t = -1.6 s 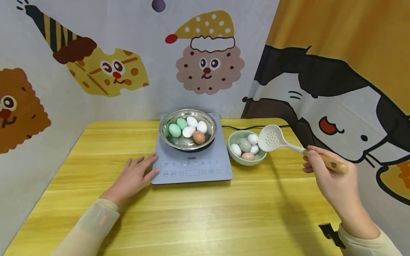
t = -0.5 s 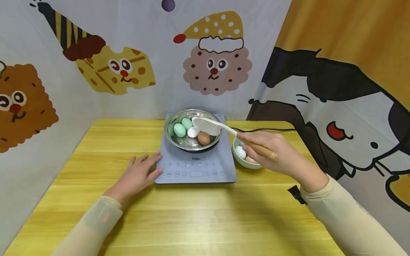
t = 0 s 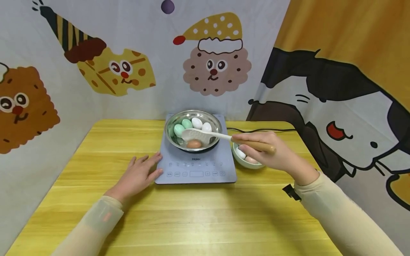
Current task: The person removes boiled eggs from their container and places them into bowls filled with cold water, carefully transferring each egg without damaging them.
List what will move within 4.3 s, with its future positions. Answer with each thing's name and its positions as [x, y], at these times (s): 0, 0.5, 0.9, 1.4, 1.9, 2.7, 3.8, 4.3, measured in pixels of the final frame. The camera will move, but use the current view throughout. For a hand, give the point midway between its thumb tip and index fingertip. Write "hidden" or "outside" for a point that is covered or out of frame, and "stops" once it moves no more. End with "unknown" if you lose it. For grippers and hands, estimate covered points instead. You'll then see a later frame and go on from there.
white slotted spoon with wooden handle: [221, 136] [219, 133] [223, 132] [270, 143] [292, 158] [295, 157] [229, 125] [201, 127]
brown egg: [194, 144] [183, 142] [186, 133] [225, 135] [249, 146] [253, 143] [245, 151] [245, 151]
right hand: [238, 144] [239, 128] [251, 124] [298, 140] [319, 161] [319, 161] [246, 137] [206, 139]

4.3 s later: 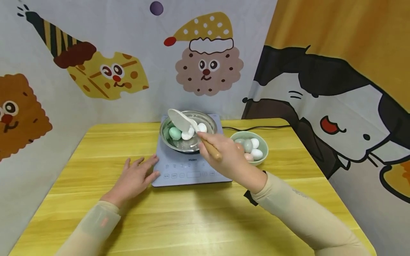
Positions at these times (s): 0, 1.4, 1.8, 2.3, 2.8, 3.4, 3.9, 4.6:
white slotted spoon with wooden handle: [194, 127] [230, 132] [285, 144] [296, 144] [291, 140] [285, 132] [217, 122] [190, 128]
mint green egg: [175, 133] [188, 125] [244, 131] [258, 135] [254, 135] [238, 140] stops
mint green egg: [181, 127] [181, 127] [181, 127] [181, 127] [181, 127] [181, 127] [181, 127] [170, 137]
right hand: [200, 140] [256, 129] [312, 144] [317, 147] [308, 145] [303, 141] [232, 133] [199, 143]

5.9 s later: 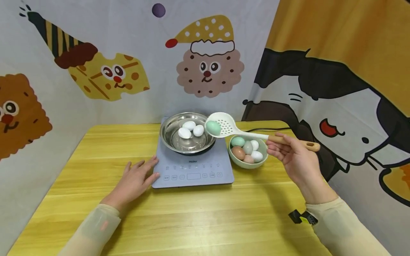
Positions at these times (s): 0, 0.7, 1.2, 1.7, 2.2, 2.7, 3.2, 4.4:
white slotted spoon with wooden handle: [253, 135] [299, 150] [294, 145] [296, 137] [244, 128] [207, 127] [207, 135] [247, 139]
mint green egg: [213, 127] [262, 140] [255, 137] [251, 136] stops
white egg: [184, 133] [184, 133] [184, 133] [184, 133] [184, 133] [184, 133] [176, 142] [208, 132]
right hand: [280, 134] [323, 153] [311, 150] [315, 146] [264, 142] [219, 140] [221, 145] [274, 139]

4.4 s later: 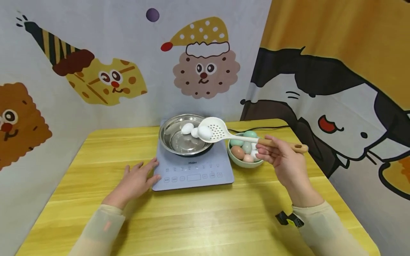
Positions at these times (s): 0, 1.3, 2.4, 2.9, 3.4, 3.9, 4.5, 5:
white slotted spoon with wooden handle: [243, 139] [296, 152] [212, 127] [201, 141] [209, 140] [228, 130] [300, 152] [303, 161]
white egg: [204, 132] [254, 145] stops
white egg: [195, 133] [195, 133] [195, 133] [178, 147] [174, 142] [192, 127] [255, 142] [258, 147]
right hand: [270, 137] [317, 159] [225, 141] [218, 151] [230, 131] [253, 125] [332, 152] [334, 159]

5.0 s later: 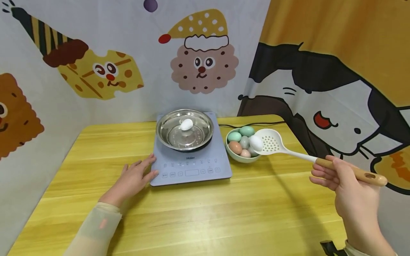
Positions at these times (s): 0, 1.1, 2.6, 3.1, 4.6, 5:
white slotted spoon with wooden handle: [300, 156] [287, 142] [205, 118] [201, 132] [278, 151] [272, 159]
white egg: [256, 143] [250, 150] hidden hidden hidden [255, 149]
white egg: [186, 124] [186, 124] [179, 127] [170, 139] [237, 138] [243, 137]
right hand: [331, 154] [302, 126] [215, 123] [215, 133] [311, 151] [304, 160]

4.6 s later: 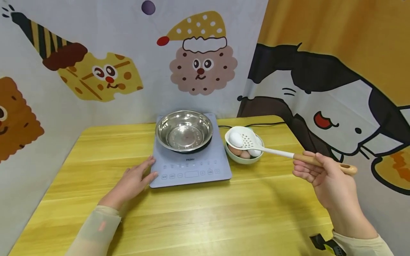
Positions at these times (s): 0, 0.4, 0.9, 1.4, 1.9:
white slotted spoon with wooden handle: [277, 152] [271, 160] [270, 157] [272, 146] [289, 140]
white egg: [236, 139] [242, 138] [247, 137] stops
right hand: [310, 152] [303, 161] [304, 159] [303, 151] [313, 142]

